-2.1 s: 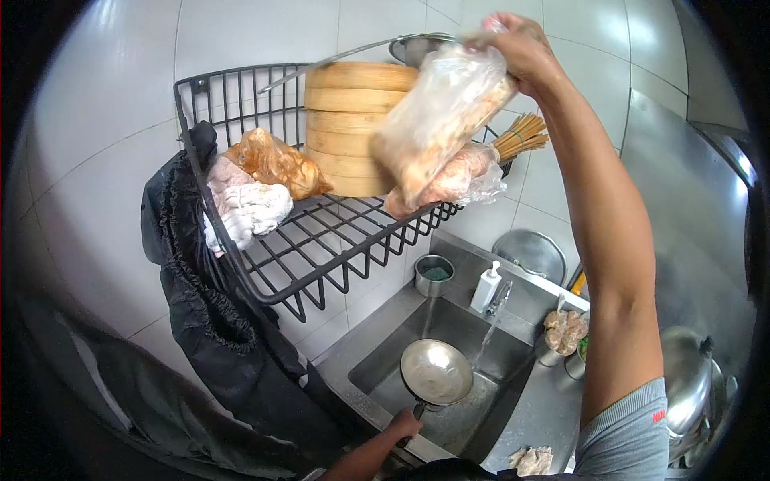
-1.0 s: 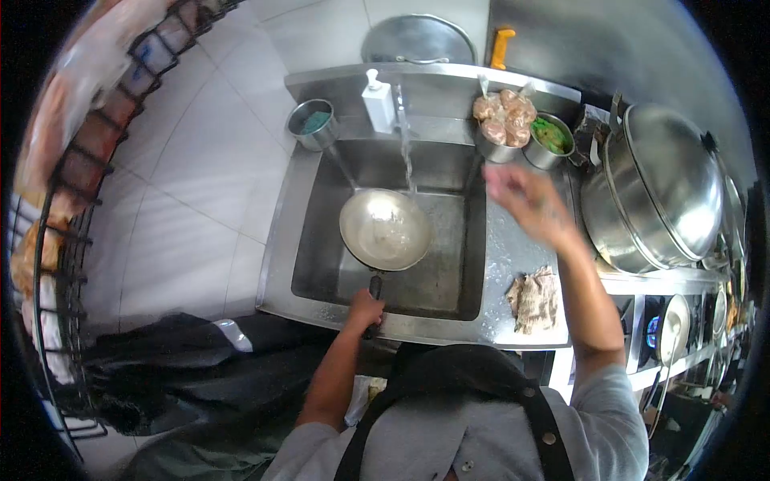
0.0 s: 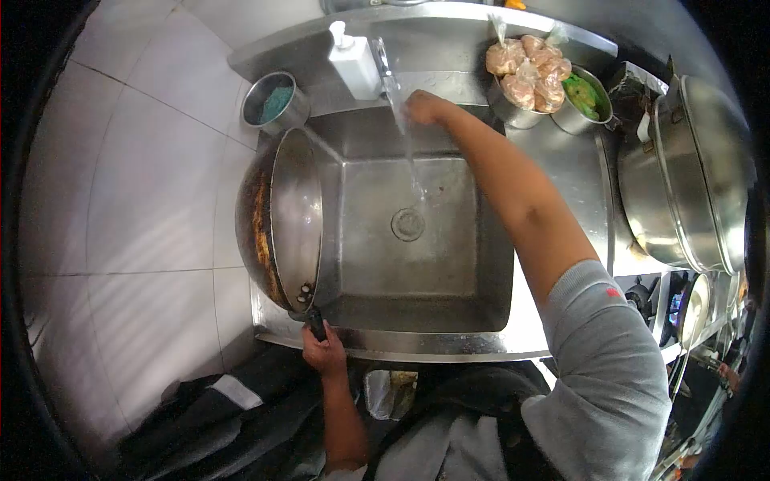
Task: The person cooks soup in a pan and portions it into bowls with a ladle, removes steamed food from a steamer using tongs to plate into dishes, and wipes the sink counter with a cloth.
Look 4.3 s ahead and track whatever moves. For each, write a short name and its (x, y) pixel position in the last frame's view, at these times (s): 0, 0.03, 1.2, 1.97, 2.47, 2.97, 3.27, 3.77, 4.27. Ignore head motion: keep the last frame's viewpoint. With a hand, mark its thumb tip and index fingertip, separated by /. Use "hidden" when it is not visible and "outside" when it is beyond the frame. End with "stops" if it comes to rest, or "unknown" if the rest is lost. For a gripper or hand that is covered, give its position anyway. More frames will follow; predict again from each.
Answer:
empty steel wok with black handle: (284, 221) (282, 222) (657, 359) (644, 334) stops
blue towel: hidden hidden outside outside (577, 473) (580, 464) (575, 461) (570, 461) (565, 461)
left hand: (324, 322)/(313, 322) (324, 322)/(313, 322) (559, 441)/(554, 442) (598, 384)/(597, 381) unknown
right hand: (409, 118)/(413, 114) (410, 119)/(413, 114) (655, 388)/(657, 375) (560, 476)/(555, 476) unknown

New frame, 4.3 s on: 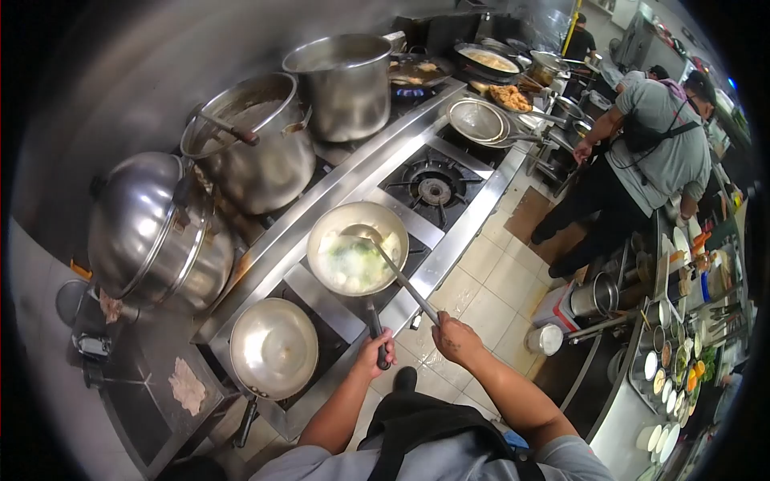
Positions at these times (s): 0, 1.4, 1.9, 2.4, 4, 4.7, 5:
steel soup wok with black handle: (357, 248) (552, 329) (606, 413) (633, 471) hidden hidden (673, 455)
long steel ladle with wooden handle: (399, 277) (570, 447) outside hidden hidden hidden hidden
left hand: (389, 330)/(388, 334) (509, 431)/(511, 429) unknown
right hand: (437, 330)/(444, 320) outside unknown

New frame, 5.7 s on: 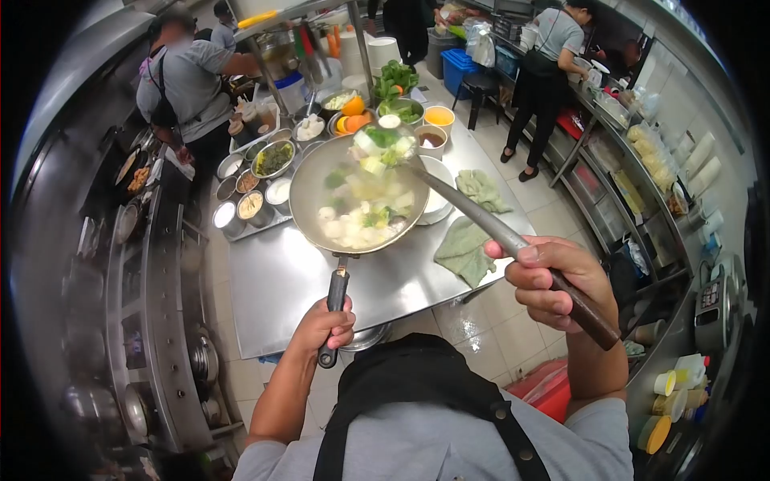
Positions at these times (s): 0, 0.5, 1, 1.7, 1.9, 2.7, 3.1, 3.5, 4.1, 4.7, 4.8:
steel soup wok with black handle: (359, 192) (343, 194) (328, 195) (338, 186) (336, 182) (334, 173) (329, 171) (335, 166) (340, 166) (351, 180) (351, 179)
long steel ladle with wooden handle: (475, 214) (485, 220) (460, 228) (397, 253) (379, 253) (428, 200) (468, 204) (458, 219) (420, 226) (400, 245) (413, 244)
right hand: (531, 248)/(495, 251) (511, 249)/(497, 250) (476, 304)/(480, 295) (439, 310)/(426, 303) (429, 304)/(408, 302) (495, 240)/(461, 239) (510, 239)/(488, 236) (473, 295)/(475, 287) (455, 285)/(449, 275) (458, 275)/(425, 278) (463, 272)/(433, 275)

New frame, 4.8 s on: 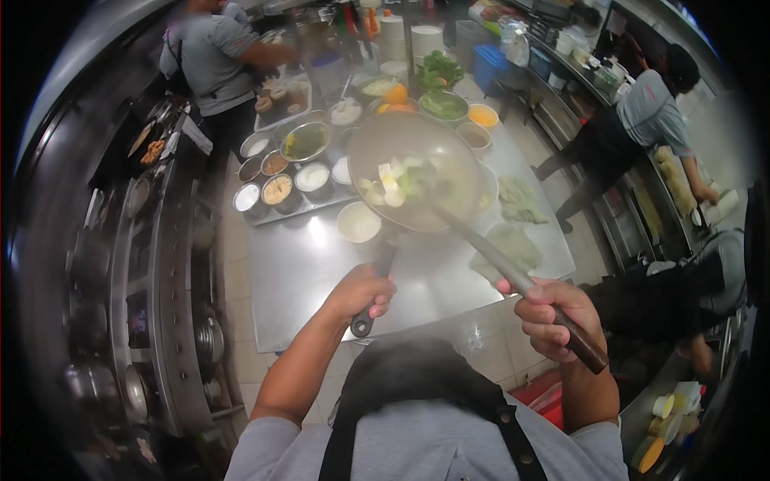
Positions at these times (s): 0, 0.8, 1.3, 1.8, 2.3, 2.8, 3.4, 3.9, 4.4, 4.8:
steel soup wok with black handle: (413, 172) (384, 153) (403, 148) (441, 138) (465, 133) (479, 132) (426, 117) (118, 293) (117, 358) (115, 331)
long steel ladle with wooden handle: (491, 253) (530, 219) (513, 221) (512, 206) (503, 220) (516, 219) (514, 223) (168, 315) (133, 364) (131, 341)
left hand: (392, 289)/(386, 285) (369, 264)/(363, 258) (381, 258)/(374, 252) (400, 241)/(393, 235) (415, 234)/(410, 235) (419, 234)/(413, 232) (389, 243)/(386, 239) (174, 363)/(174, 362) (153, 390)/(152, 391) (138, 356)/(138, 357)
right hand: (539, 287)/(508, 287) (561, 267)/(544, 261) (527, 309)/(531, 292) (536, 282)/(540, 258) (543, 288)/(544, 258) (560, 290)/(559, 262) (549, 298)/(547, 269) (211, 385)/(213, 365) (143, 372)/(148, 372) (168, 327)/(173, 327)

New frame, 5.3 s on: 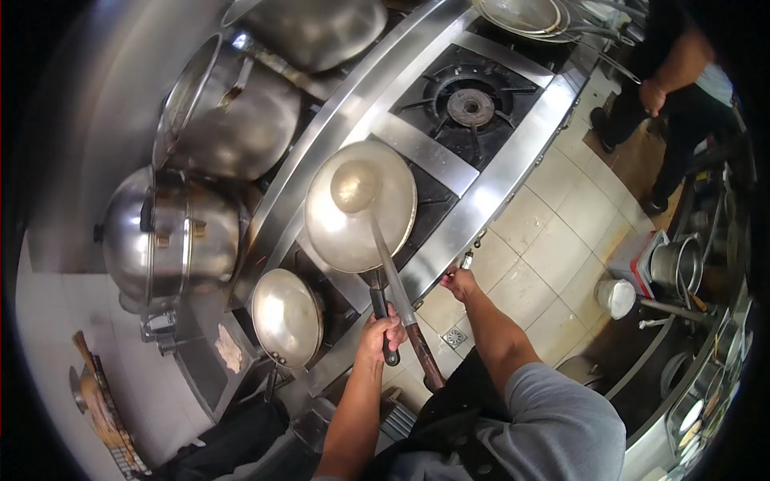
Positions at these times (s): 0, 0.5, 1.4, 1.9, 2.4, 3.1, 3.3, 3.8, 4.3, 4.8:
steel soup wok with black handle: (361, 206) (355, 195) (355, 198) (352, 192) hidden hidden hidden (356, 194) stops
long steel ladle with wooden handle: (387, 265) (379, 259) (382, 259) hidden hidden hidden hidden hidden (415, 233) (415, 233)
steel tongs with black grips: hidden (664, 325) (651, 326) (665, 318) (653, 392) outside outside outside outside (286, 443)
left hand: (397, 319)/(393, 315) (402, 318)/(409, 310) (400, 318)/(424, 324) (395, 327)/(431, 332) (482, 361)/(499, 364) (485, 477)/(490, 460) (558, 455)/(554, 457) (561, 471)/(570, 462) (161, 415)/(153, 404) (90, 237)/(93, 239)
right hand: (450, 265)/(448, 263) (533, 296)/(536, 291) (671, 307)/(667, 309) (665, 317)/(664, 321) (629, 364)/(623, 369) outside outside outside/(560, 480) outside/(497, 469) (322, 473)/(337, 432)

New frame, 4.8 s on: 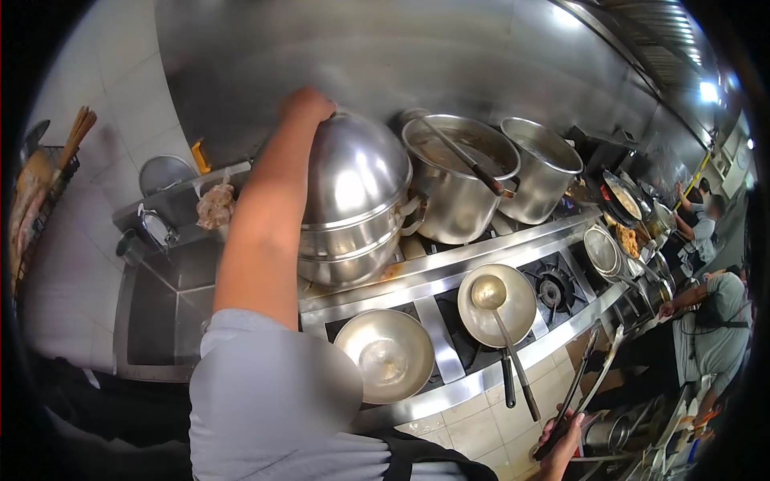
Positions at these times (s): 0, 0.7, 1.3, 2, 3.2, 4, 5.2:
steel tongs with black grips: (581, 391) (565, 311) (428, 174) (368, 175) (657, 450) hidden (295, 156)
domed steel steamer lid with black knob: (346, 166) (205, 174) (200, 321) (220, 314) hidden hidden (206, 313)
bamboo steamer basket with two white buns: hidden (354, 192) (354, 192) (345, 190) (633, 404) hidden hidden
left hand: (333, 105)/(314, 105) (137, 127)/(126, 148) (168, 290)/(159, 292) (204, 290)/(195, 292) (535, 337)/(536, 314) (591, 477)/(594, 464) (235, 370)/(235, 359)
right hand: (584, 413)/(562, 408) (573, 341)/(561, 345) (474, 184)/(486, 153) (388, 172)/(397, 158) (673, 450)/(681, 456) unknown

